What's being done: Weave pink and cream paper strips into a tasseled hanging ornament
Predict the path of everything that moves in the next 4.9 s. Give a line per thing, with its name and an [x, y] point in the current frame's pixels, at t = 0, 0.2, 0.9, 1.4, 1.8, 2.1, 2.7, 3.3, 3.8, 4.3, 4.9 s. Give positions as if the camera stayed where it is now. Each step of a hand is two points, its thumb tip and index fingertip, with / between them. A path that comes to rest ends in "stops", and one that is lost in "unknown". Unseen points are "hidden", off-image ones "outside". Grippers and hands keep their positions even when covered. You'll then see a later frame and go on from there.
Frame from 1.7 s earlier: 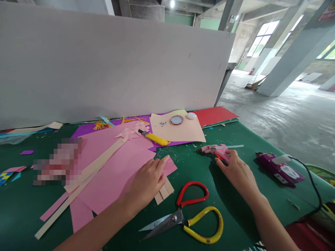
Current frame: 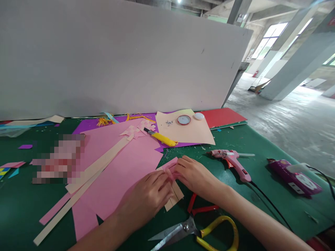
left hand: [170, 192]/[175, 180] [170, 192]/[174, 182] [168, 193]/[172, 187] [168, 196]/[176, 187] [170, 197]/[176, 186] [169, 192]/[175, 181] [165, 179]/[166, 156] [171, 179]/[167, 158] [168, 173]/[165, 172] [166, 172]/[164, 179] [171, 181]/[169, 177]
right hand: [177, 175]/[178, 178] [178, 174]/[178, 177] [178, 183]/[179, 186] [186, 171]/[179, 171] [181, 175]/[182, 170] [181, 174]/[183, 169] [182, 173]/[180, 163] [180, 176]/[177, 169] [178, 179]/[181, 186] [178, 178]/[177, 181] [173, 188]/[185, 198]

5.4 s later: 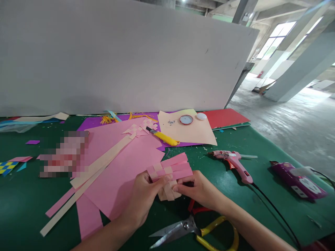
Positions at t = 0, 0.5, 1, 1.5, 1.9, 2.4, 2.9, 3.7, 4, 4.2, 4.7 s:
woven pink and cream paper strips: [169, 175] [171, 176] [171, 176] [167, 181] [167, 181] [165, 184] [167, 190] [162, 186] stops
pink hot glue gun: [232, 160] [232, 160] [232, 160] [232, 160] [232, 160] [232, 160] [232, 160] [222, 156] [218, 155] [196, 155] [186, 158]
left hand: [172, 178]/[169, 181] [178, 179]/[176, 176] [176, 180]/[176, 179] [171, 180]/[168, 177] [166, 181]/[168, 169] [165, 185]/[165, 163] [174, 172]/[173, 165] [160, 167]/[162, 165] [159, 165]/[161, 163] stops
right hand: [174, 187]/[185, 198] [177, 179]/[172, 174] [176, 180]/[172, 177] [181, 170]/[186, 176] [182, 171]/[193, 178] [179, 172]/[182, 176] [180, 175]/[170, 175] unknown

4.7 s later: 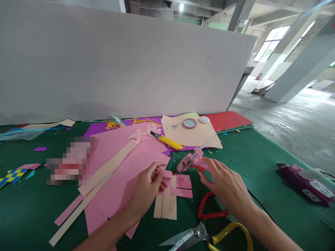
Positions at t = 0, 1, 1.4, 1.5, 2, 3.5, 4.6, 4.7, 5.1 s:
pink hot glue gun: [193, 162] [195, 163] [209, 154] [216, 153] [232, 158] [232, 162] stops
left hand: [166, 169]/[167, 167] [166, 169]/[167, 165] [166, 170]/[167, 165] [165, 168]/[167, 165] [171, 175]/[172, 165] [176, 185]/[175, 182] [169, 177]/[170, 184] [170, 177]/[171, 182] [170, 175]/[172, 180]
right hand: [202, 172]/[203, 165] [203, 174]/[205, 165] [211, 167]/[218, 158] [217, 164]/[225, 157] [232, 165]/[239, 162] [191, 182]/[189, 168] [175, 174]/[178, 182] stops

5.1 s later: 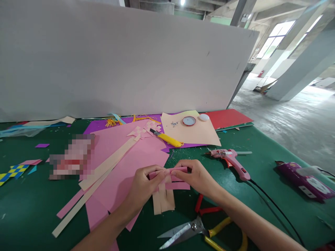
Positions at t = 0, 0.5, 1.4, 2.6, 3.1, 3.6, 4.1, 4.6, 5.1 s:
woven pink and cream paper strips: [167, 185] [167, 182] hidden [165, 173] [166, 176] [169, 177] [172, 180] stops
left hand: [168, 171]/[170, 176] [167, 174]/[162, 182] unknown
right hand: [173, 170]/[174, 177] [172, 174]/[176, 179] [194, 165]/[192, 169] [174, 171]/[172, 171] [175, 171]/[176, 174] [173, 175]/[175, 181] [174, 173]/[191, 180] [174, 172]/[190, 182] [173, 173]/[187, 185]

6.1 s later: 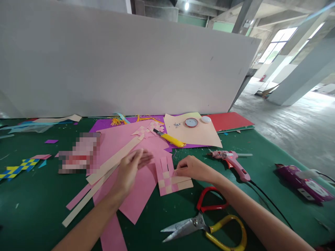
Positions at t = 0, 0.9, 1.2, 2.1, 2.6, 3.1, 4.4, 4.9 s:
pink hot glue gun: [230, 160] [230, 160] [230, 160] [228, 158] [207, 160] [193, 165] [193, 164] [205, 159]
left hand: [143, 150]/[147, 152] [174, 186]/[176, 181] [174, 185]/[177, 172] [172, 180]/[170, 177] [173, 180]/[170, 177] [173, 181]/[171, 177] [173, 180]/[171, 177] [173, 182]/[171, 174]
right hand: [175, 172]/[183, 178] [185, 175]/[186, 175] [181, 171]/[183, 180] [228, 168]/[239, 172] [213, 170]/[217, 163] [204, 175]/[203, 167] [203, 175]/[203, 166] [212, 170]/[216, 161]

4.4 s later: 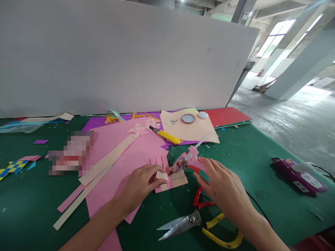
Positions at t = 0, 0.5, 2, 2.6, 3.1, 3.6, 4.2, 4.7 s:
woven pink and cream paper strips: [167, 177] [168, 176] [173, 176] [169, 175] [168, 163] [167, 177] [170, 176] [168, 171]
pink hot glue gun: [188, 161] [201, 155] [229, 156] [223, 159] stops
left hand: [169, 178]/[166, 175] [169, 180]/[167, 172] [176, 182]/[170, 166] [162, 190]/[164, 183] [152, 161]/[157, 167] [157, 187]/[164, 174] [163, 188]/[169, 181] [159, 184]/[167, 181]
right hand: [200, 171]/[199, 163] [208, 167]/[212, 157] [229, 165]/[236, 160] [224, 166]/[231, 162] stops

